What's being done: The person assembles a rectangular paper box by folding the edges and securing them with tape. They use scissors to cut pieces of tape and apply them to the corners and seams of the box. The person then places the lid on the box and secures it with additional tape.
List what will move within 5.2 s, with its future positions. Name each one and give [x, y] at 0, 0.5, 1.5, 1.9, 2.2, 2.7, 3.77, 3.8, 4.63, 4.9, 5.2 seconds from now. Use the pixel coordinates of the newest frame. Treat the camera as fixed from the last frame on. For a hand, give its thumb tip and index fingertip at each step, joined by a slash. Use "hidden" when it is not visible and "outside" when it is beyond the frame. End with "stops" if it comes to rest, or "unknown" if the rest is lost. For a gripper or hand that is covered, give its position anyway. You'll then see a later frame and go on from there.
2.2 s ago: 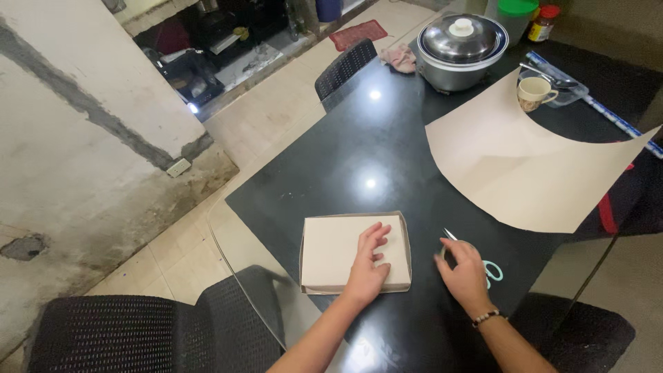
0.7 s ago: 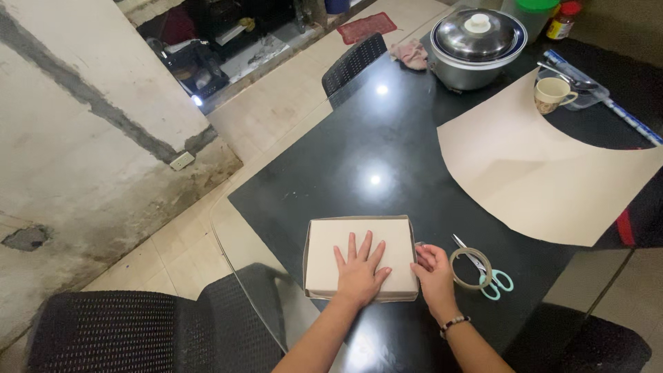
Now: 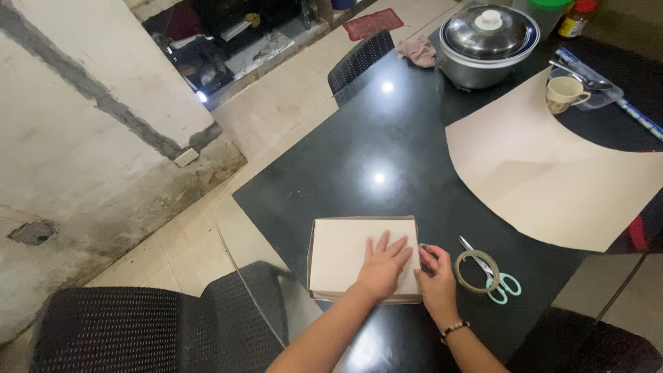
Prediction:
roll of clear tape: [477, 271] [477, 271] [477, 271] [477, 271] [477, 271] [477, 271] [477, 271] [477, 271] [445, 247] [430, 246] [429, 253]
left hand: [398, 271]/[412, 247] [401, 267]/[427, 228] [401, 269]/[432, 228] [403, 270]/[432, 229] [403, 270]/[432, 229] [401, 270]/[430, 227] [401, 270]/[430, 227] [401, 269]/[430, 227] [425, 260]/[414, 227] [417, 248]/[414, 227] [416, 246]/[416, 238]
right hand: [415, 270]/[427, 249] [430, 261]/[434, 250] [416, 251]/[419, 259] [413, 253]/[421, 260] [413, 254]/[426, 262] [422, 251]/[435, 247] [411, 249]/[421, 253] [409, 250]/[421, 253] [444, 264]/[448, 256] [430, 265]/[427, 257] [424, 270]/[420, 264]

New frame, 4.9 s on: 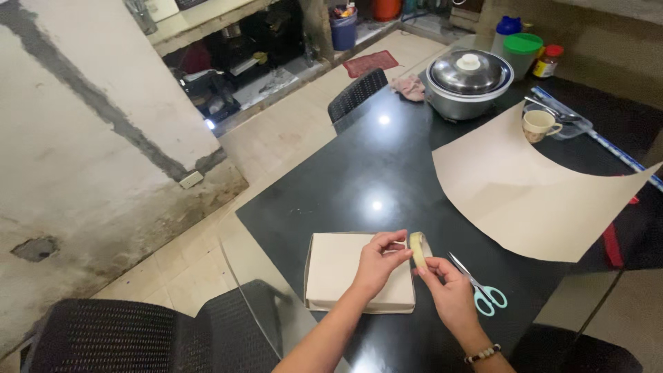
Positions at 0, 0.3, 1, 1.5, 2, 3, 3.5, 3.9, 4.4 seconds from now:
roll of clear tape: [421, 252] [419, 258] [441, 267] [422, 291] [402, 279] [397, 274] [397, 260] [408, 260] [437, 249]
mint-handled scissors: [478, 286] [478, 286] [478, 286] [472, 281] [464, 277] [447, 262] [460, 276] [470, 281] [470, 281]
left hand: [409, 254]/[406, 234] [407, 250]/[407, 243] [429, 285]/[434, 281] [423, 274]/[429, 254] [405, 260]/[411, 234] [400, 259]/[415, 229] [398, 246]/[394, 197] [401, 245]/[398, 203] [409, 263]/[420, 238]
right hand: [421, 270]/[418, 263] [415, 274]/[412, 269] [442, 251]/[439, 257] [482, 299]/[484, 291] [469, 290]/[466, 277] [451, 276]/[441, 260] [463, 291]/[466, 281] [414, 254]/[415, 239] [428, 249]/[433, 245]

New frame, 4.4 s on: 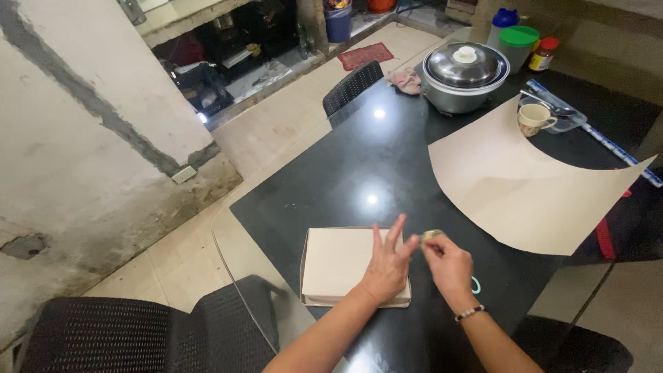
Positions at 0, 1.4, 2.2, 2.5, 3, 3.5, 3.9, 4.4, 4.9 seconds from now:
roll of clear tape: [433, 243] [453, 264] stops
left hand: [405, 258]/[416, 233] [364, 285]/[354, 239] [321, 269]/[304, 261] [318, 270]/[304, 263] [304, 268]/[306, 269] [316, 272]/[294, 258] [301, 259]/[306, 258] [321, 270]/[308, 264] [306, 252]/[303, 257]
right hand: [425, 244]/[429, 239] [363, 245]/[363, 245] [329, 247]/[333, 254] [311, 252]/[320, 257] [302, 255]/[310, 258] [306, 258]/[313, 256] [307, 257]/[315, 254] [307, 259]/[326, 254] [340, 259]/[350, 254]

